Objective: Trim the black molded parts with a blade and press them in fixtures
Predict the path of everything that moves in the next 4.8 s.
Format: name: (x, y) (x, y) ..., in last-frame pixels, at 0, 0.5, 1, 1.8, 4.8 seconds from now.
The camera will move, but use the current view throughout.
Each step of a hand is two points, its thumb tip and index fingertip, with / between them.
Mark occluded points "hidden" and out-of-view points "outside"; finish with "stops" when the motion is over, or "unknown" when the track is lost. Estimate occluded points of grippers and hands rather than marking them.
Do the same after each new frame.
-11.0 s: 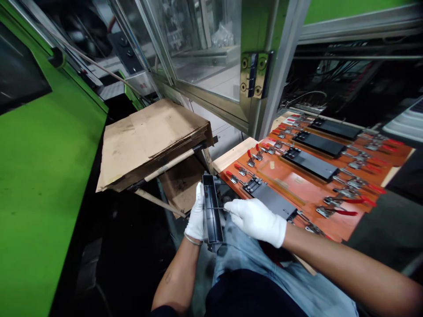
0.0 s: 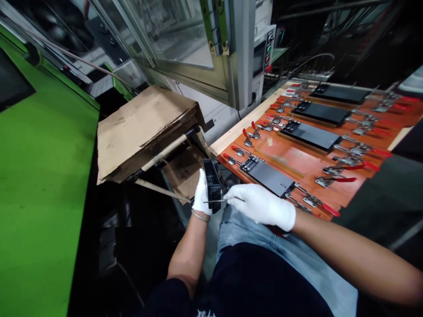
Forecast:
black molded plastic part: (212, 183) (212, 181) (212, 179) (207, 176) (217, 191)
thin metal trimming blade: (217, 201) (229, 165) (226, 177) (229, 178) (217, 170)
right hand: (230, 196)/(225, 201) (238, 174)/(234, 178) (240, 184)/(232, 185) (239, 187)/(233, 190) (223, 177)/(221, 185)

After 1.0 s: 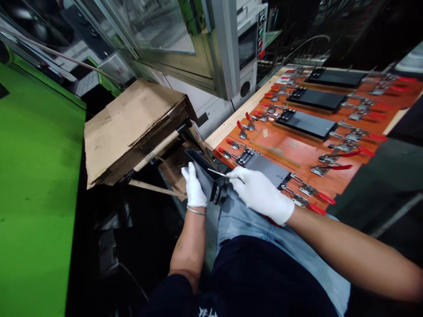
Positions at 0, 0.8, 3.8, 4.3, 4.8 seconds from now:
black molded plastic part: (206, 176) (201, 173) (211, 188) (211, 183) (203, 181)
thin metal trimming blade: (219, 173) (222, 174) (210, 166) (213, 158) (206, 158)
left hand: (189, 163)/(185, 165) (185, 162)/(173, 164) (203, 178)/(210, 179) (203, 171)/(211, 173) (192, 172)/(200, 170)
right hand: (234, 180)/(226, 182) (233, 183)/(227, 186) (216, 174)/(214, 182) (217, 171)/(214, 177) (211, 167)/(211, 171)

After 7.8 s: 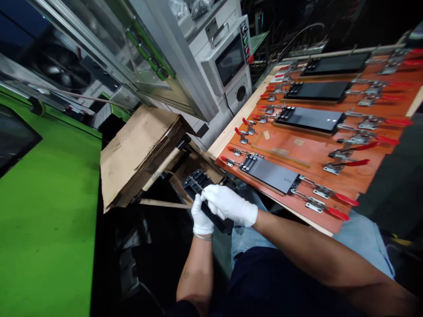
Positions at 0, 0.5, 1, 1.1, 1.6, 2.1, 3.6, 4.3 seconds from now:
black molded plastic part: (206, 199) (202, 191) (197, 184) (196, 184) (189, 189) (182, 189) stops
thin metal trimming blade: (198, 185) (201, 186) (210, 187) (210, 188) (226, 180) (223, 193) (225, 194) (226, 197)
right hand: (204, 195)/(204, 203) (207, 194)/(209, 205) (218, 198)/(224, 210) (218, 198)/(223, 211) (236, 187)/(231, 188) (235, 203)/(225, 201) stops

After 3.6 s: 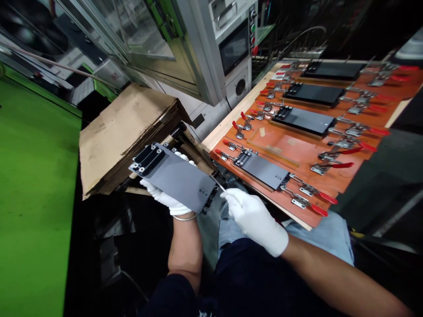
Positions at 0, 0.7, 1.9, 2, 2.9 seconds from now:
thin metal trimming blade: (219, 186) (220, 189) (205, 202) (206, 202) (204, 206)
left hand: (138, 180)/(162, 151) (139, 180)/(165, 153) (136, 180)/(159, 160) (138, 179)/(160, 159) (140, 177)/(165, 152)
right hand: (230, 199)/(221, 197) (228, 197)/(221, 194) (220, 209)/(214, 220) (220, 210)/(212, 216) (219, 214)/(216, 223)

